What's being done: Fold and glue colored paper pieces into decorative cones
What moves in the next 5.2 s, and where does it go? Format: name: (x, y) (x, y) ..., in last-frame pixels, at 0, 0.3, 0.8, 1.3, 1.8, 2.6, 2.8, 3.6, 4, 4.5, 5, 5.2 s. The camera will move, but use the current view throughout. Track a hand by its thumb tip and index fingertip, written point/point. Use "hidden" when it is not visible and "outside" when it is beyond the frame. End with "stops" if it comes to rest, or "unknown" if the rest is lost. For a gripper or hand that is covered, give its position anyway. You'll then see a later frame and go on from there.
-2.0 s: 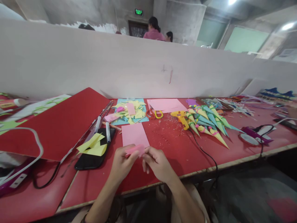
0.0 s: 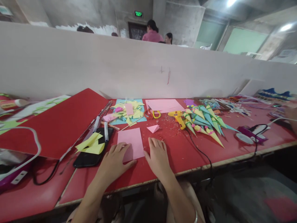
pink paper sheet: (131, 143) (131, 143) (131, 143) (131, 143) (131, 143) (131, 168) (130, 162) (141, 145) (161, 153) (161, 158) (157, 154) (156, 155)
left hand: (133, 158)/(130, 145) (134, 158)/(130, 145) (133, 156)/(130, 145) (134, 156)/(131, 144) (133, 156)/(131, 145) (125, 151)/(125, 135) (121, 146)/(118, 130) (129, 150)/(133, 145) (154, 170)/(160, 159) (155, 171)/(156, 155) (154, 162)/(152, 145) (153, 163)/(151, 146)
right hand: (145, 151)/(145, 140) (147, 150)/(144, 147) (151, 149)/(151, 140) (153, 150)/(148, 151) (143, 178)/(133, 189) (131, 190)/(133, 167) (143, 168)/(135, 166) (156, 140)/(150, 136) (171, 158)/(161, 161) (169, 157)/(170, 161) (158, 148)/(162, 152) (158, 148)/(162, 151)

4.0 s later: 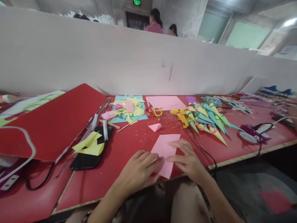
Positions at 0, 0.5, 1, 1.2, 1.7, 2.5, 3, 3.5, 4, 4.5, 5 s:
pink paper sheet: (165, 153) (164, 158) (160, 154) (159, 154) (159, 153) (159, 154) (159, 153) (158, 152) (158, 150) (161, 149) (161, 149)
left hand: (158, 171)/(164, 159) (158, 172)/(159, 155) (157, 162)/(154, 144) (156, 163)/(154, 145) (155, 164)/(154, 147) (155, 164)/(156, 150) (155, 168)/(160, 157) (153, 172)/(161, 156) (151, 173)/(159, 156) stops
right hand: (175, 158)/(165, 162) (173, 157)/(174, 161) (160, 148)/(165, 151) (160, 148)/(165, 150) (159, 146)/(164, 149) (160, 145)/(164, 149) (160, 145)/(164, 149) (160, 145)/(162, 149) (160, 147)/(160, 145) (161, 181)/(154, 169) (179, 149)/(174, 146)

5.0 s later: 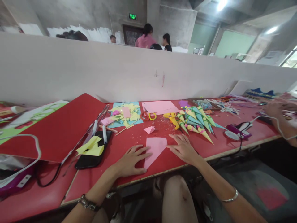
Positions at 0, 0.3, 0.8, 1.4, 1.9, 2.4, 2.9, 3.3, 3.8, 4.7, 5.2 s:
pink paper sheet: (155, 149) (154, 148) (148, 167) (150, 171) (150, 165) (150, 163) (151, 159) (149, 162) (148, 162) (147, 159) (143, 158)
left hand: (145, 171)/(153, 154) (145, 179)/(151, 151) (145, 181)/(150, 161) (142, 194)/(149, 172) (140, 178)/(143, 175) (139, 171)/(136, 172) (137, 177)/(151, 173) (122, 182)/(137, 179) (121, 183)/(136, 178) (121, 184)/(136, 177) (129, 187)/(138, 175)
right hand: (170, 148)/(166, 147) (167, 158)/(160, 151) (154, 180)/(148, 162) (156, 179)/(149, 166) (156, 175)/(152, 173) (154, 166)/(156, 167) (154, 164)/(156, 166) (155, 165)/(152, 156) (156, 178)/(146, 172) (159, 162)/(153, 149) (146, 172)/(143, 158)

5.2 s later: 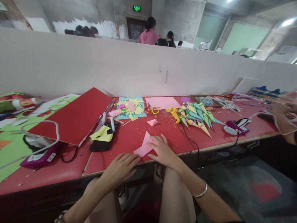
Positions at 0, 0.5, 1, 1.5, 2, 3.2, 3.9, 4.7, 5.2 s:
pink paper sheet: (145, 146) (142, 146) (142, 150) (139, 150) (138, 157) (133, 127) (143, 139) (141, 140) (139, 138)
left hand: (134, 167)/(141, 159) (137, 155)/(138, 157) (128, 144)/(128, 148) (132, 140)/(132, 137) (139, 146)/(139, 149) (135, 125)/(132, 136) (141, 126)/(143, 129) (139, 127)/(136, 136) (137, 128)/(132, 137)
right hand: (148, 157)/(146, 145) (142, 155)/(139, 156) (152, 139)/(150, 143) (141, 146)/(140, 150) (142, 145)/(142, 150) (137, 133)/(141, 131) (147, 133)/(146, 137) (147, 131)/(151, 139) (146, 131)/(146, 139)

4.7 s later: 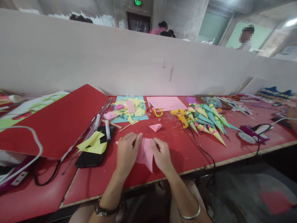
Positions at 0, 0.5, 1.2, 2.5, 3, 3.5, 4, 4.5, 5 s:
pink paper sheet: (144, 153) (141, 150) (136, 147) (137, 146) (140, 145) (146, 148) (143, 150) (145, 152) (151, 145)
torn pink paper strip: hidden hidden (151, 142) (148, 150) (135, 129) (138, 121) (141, 114) stops
left hand: (141, 135)/(137, 148) (139, 138)/(132, 149) (133, 138)/(127, 146) (142, 139)/(144, 139) (136, 131)/(133, 137) unknown
right hand: (151, 140)/(156, 151) (151, 140)/(150, 151) (154, 139)/(159, 150) (149, 140)/(148, 145) (140, 152)/(142, 139) (137, 159)/(142, 137) (144, 155)/(146, 134) (152, 151)/(146, 134) (155, 152)/(151, 155)

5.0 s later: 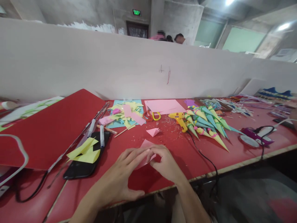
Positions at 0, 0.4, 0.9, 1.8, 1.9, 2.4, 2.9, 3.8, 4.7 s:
pink paper sheet: (147, 152) (146, 174) (150, 167) (150, 162) stops
left hand: (138, 188)/(149, 151) (137, 167)/(149, 163) (139, 167)/(145, 168) (143, 168)/(139, 172) (143, 167)/(138, 171) (141, 163)/(139, 168) (140, 162)/(140, 164) (131, 170)/(142, 160) (133, 169)/(142, 159)
right hand: (152, 160)/(147, 164) (158, 167)/(156, 172) (162, 171)/(151, 170) (161, 161)/(162, 168) (161, 161)/(162, 168) (161, 160)/(162, 163) (162, 157)/(161, 160) (148, 171)/(141, 166) (178, 170)/(172, 162)

